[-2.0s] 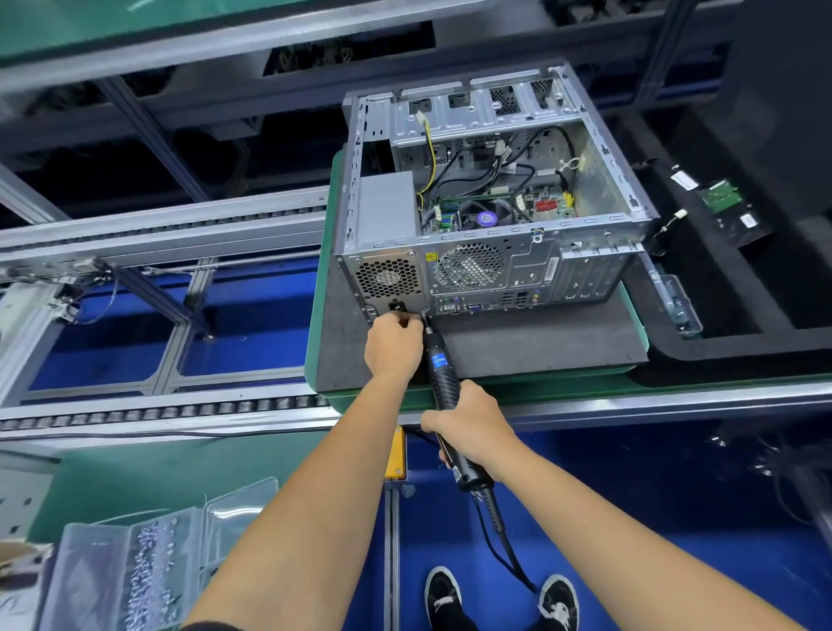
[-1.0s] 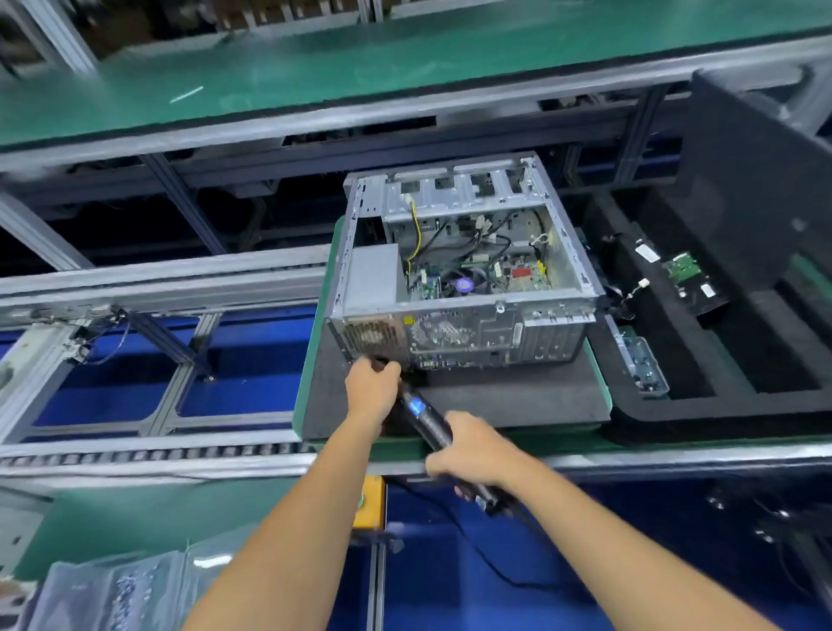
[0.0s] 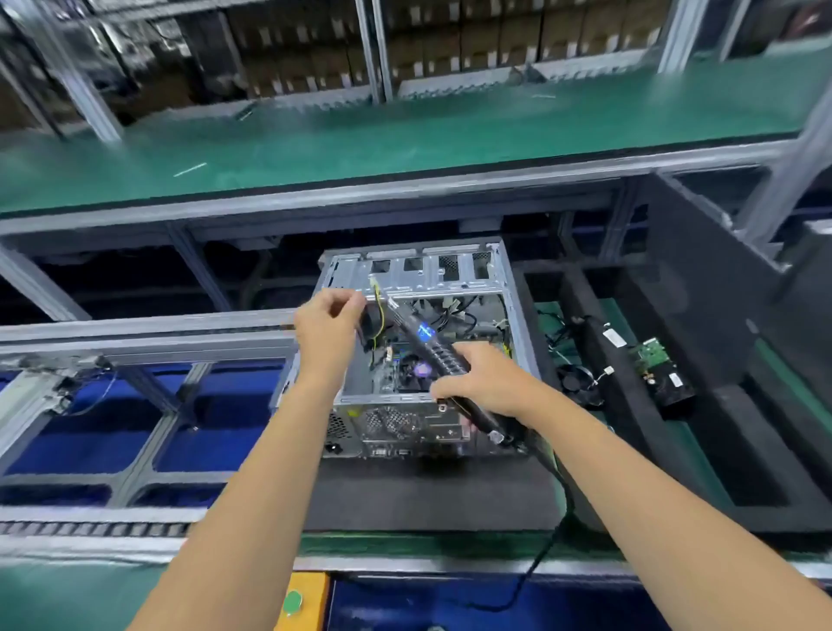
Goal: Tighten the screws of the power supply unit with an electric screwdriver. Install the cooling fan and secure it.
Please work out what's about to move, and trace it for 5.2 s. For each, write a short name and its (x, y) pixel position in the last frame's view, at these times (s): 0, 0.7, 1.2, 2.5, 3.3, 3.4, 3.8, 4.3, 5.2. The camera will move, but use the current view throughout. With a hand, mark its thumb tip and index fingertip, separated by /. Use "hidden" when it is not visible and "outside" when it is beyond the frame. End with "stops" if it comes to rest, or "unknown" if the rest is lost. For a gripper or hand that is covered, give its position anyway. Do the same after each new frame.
black electric screwdriver: (445, 364) (573, 301) (630, 360) (611, 340) hidden hidden hidden hidden (534, 388)
left hand: (359, 295)/(364, 304) (544, 308)/(547, 312) (605, 386)/(609, 385) (650, 432)/(615, 432) (404, 280)/(398, 297) (398, 279)/(391, 296) (397, 284)/(390, 303) (401, 292)/(393, 310) (503, 262)/(503, 271)
right hand: (429, 388)/(441, 374) (558, 314)/(558, 309) (619, 372)/(625, 365) (595, 350)/(605, 342) (531, 368)/(524, 374) (531, 371)/(525, 378) (526, 364)/(529, 363) (523, 354)/(533, 361) (610, 332)/(603, 329)

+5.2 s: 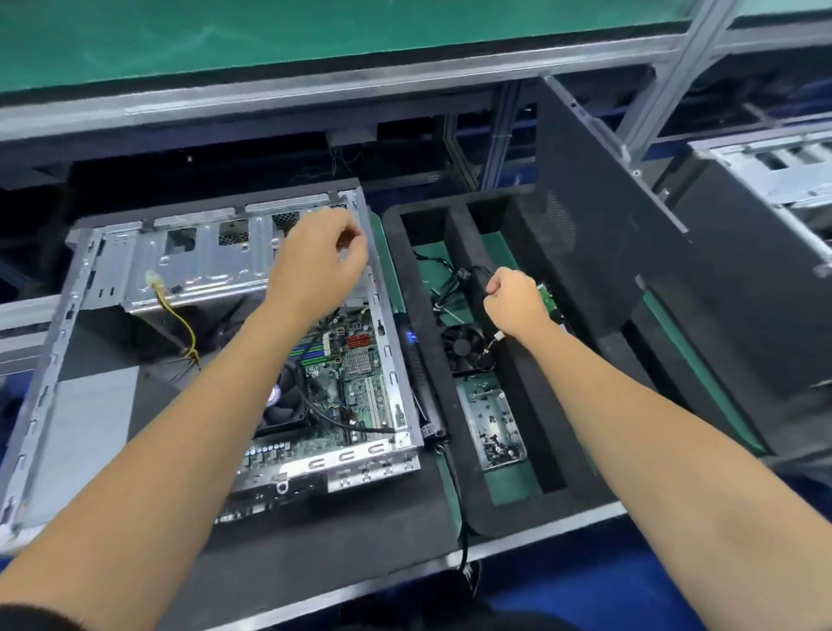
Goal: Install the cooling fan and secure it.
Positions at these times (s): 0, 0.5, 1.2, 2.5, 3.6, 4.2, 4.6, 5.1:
black cooling fan: (464, 349) (453, 349) (448, 324) (151, 289) (164, 282) (183, 331) (189, 408) (186, 475)
left hand: (355, 236)/(358, 248) (420, 252)/(418, 264) (418, 253)/(419, 263) (147, 281)/(159, 267) (183, 324)/(170, 296) (138, 286)/(139, 258) (182, 352)/(200, 345) (194, 431)/(190, 436)
right hand: (500, 297)/(492, 292) (470, 355)/(459, 333) (470, 352)/(456, 300) (187, 220)/(178, 237) (209, 243)/(216, 215) (211, 276)/(217, 289) (183, 367)/(203, 365) (195, 426)/(203, 433)

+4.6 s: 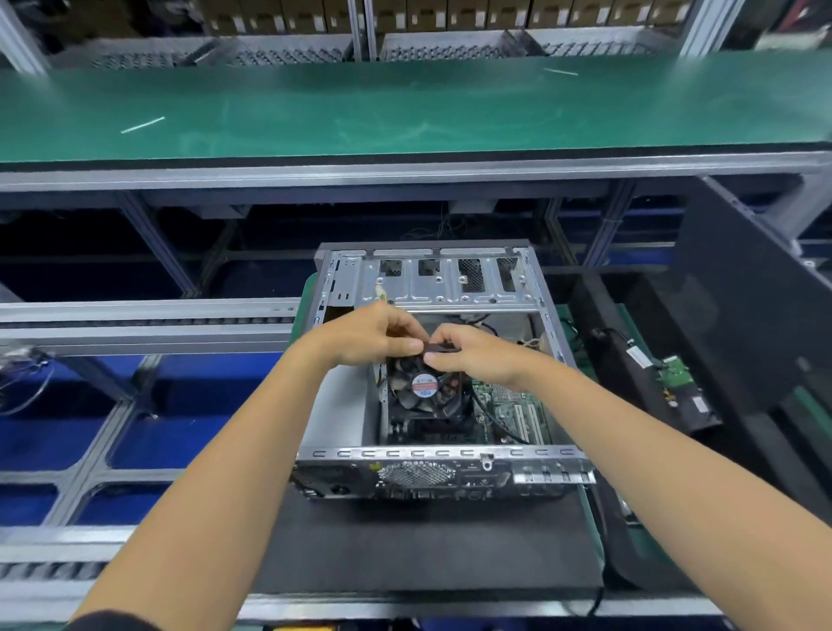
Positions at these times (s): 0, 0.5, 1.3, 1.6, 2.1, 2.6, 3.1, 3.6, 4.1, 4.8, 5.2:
black cooling fan: (425, 385) (426, 429) (427, 434) (462, 416) (485, 415) (473, 422) (449, 424) (426, 428) (418, 436) (438, 426) (443, 426)
left hand: (421, 343)/(427, 342) (425, 404)/(421, 407) (420, 404)/(411, 423) (405, 380)/(415, 386) (411, 431)/(419, 425) (426, 422)/(417, 426) (394, 401)/(399, 415) (416, 394)/(393, 405) (405, 416)/(408, 423) (382, 420)/(396, 411) (393, 407)/(391, 410)
right hand: (418, 355)/(426, 357) (425, 401)/(434, 406) (433, 409)/(444, 419) (470, 370)/(478, 389) (486, 373)/(505, 381) (482, 392)/(494, 391) (462, 399)/(475, 402) (427, 405)/(445, 417) (419, 412)/(435, 425) (444, 405)/(460, 418) (450, 404)/(466, 416)

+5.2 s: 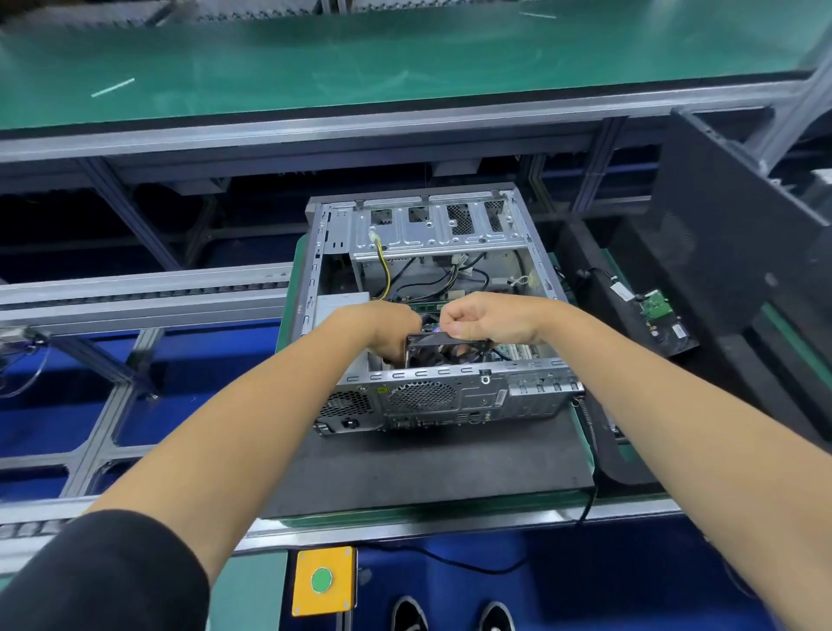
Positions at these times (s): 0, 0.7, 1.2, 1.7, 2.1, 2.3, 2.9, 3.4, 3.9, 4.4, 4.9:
black cooling fan: (442, 351) (428, 357) (406, 363) (411, 365) hidden hidden hidden (420, 365) hidden hidden hidden
left hand: (393, 341)/(392, 342) (387, 331)/(392, 339) (406, 336)/(406, 349) (394, 358)/(397, 367) (382, 358)/(390, 364) (382, 352)/(396, 371) (399, 355)/(397, 359) (420, 348)/(431, 367) (419, 352)/(427, 353) (424, 348)/(430, 357) (445, 349)/(443, 366)
right hand: (448, 329)/(463, 337) (433, 339)/(448, 348) (413, 352)/(423, 360) (421, 353)/(434, 358) (426, 353)/(427, 366) (428, 354)/(432, 371) (420, 352)/(423, 371) (475, 282)/(475, 297) (570, 259)/(560, 269) (641, 336)/(633, 338) (606, 377)/(603, 389)

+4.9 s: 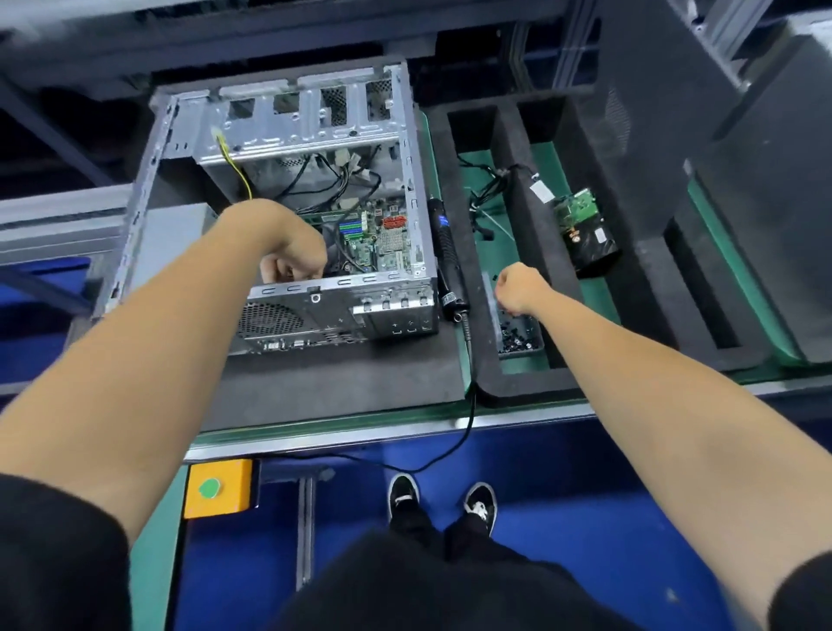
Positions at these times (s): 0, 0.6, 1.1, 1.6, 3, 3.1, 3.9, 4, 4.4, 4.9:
small screw: hidden hidden hidden hidden hidden hidden hidden (484, 228) (382, 143) (267, 251)
left hand: (296, 265)/(302, 285) (333, 307)/(310, 294) (331, 303)/(313, 295) (335, 305)/(320, 297) (331, 309)/(318, 299) (332, 307)/(323, 289) (297, 283)/(303, 299) (302, 285)/(300, 297) (289, 278)/(286, 282) (259, 285)/(286, 287)
right hand: (506, 289)/(503, 302) (515, 309)/(509, 312) (522, 324)/(512, 322) (508, 317)/(516, 323) (521, 322)/(517, 328) (520, 321)/(516, 326) (512, 255)/(503, 268) (501, 228)/(500, 234) (396, 152)/(385, 146) (290, 258)/(274, 254)

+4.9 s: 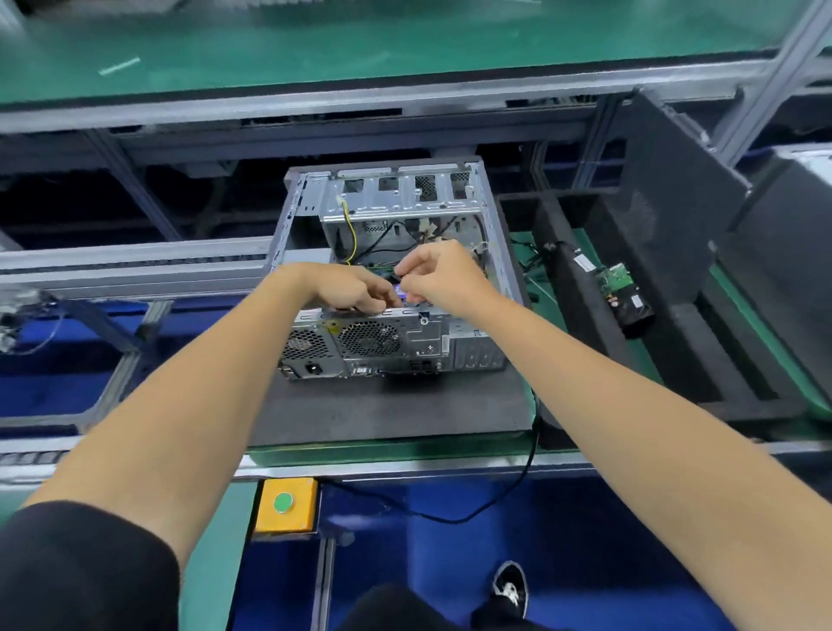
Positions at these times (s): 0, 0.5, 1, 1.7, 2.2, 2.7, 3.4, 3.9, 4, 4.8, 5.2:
small screw: (397, 277) (389, 305) (396, 336) (389, 330) (392, 328) (393, 324) (391, 325) (390, 325) (391, 325) stops
left hand: (379, 305)/(397, 309) (374, 310)/(399, 312) (374, 311)/(405, 312) (374, 310)/(401, 318) (377, 311)/(402, 321) (377, 314)/(393, 322) (388, 306)/(400, 310) (382, 293)/(400, 307) (382, 293)/(400, 307) (390, 291)/(399, 308) (391, 299)/(390, 313)
right hand: (413, 284)/(402, 279) (395, 309)/(391, 303) (403, 340)/(398, 338) (399, 330)/(400, 334) (400, 330)/(399, 334) (399, 323)/(400, 324) (398, 326)/(393, 325) (398, 326)/(397, 319) (400, 326)/(400, 312) (400, 322)/(406, 324) (401, 322)/(405, 324)

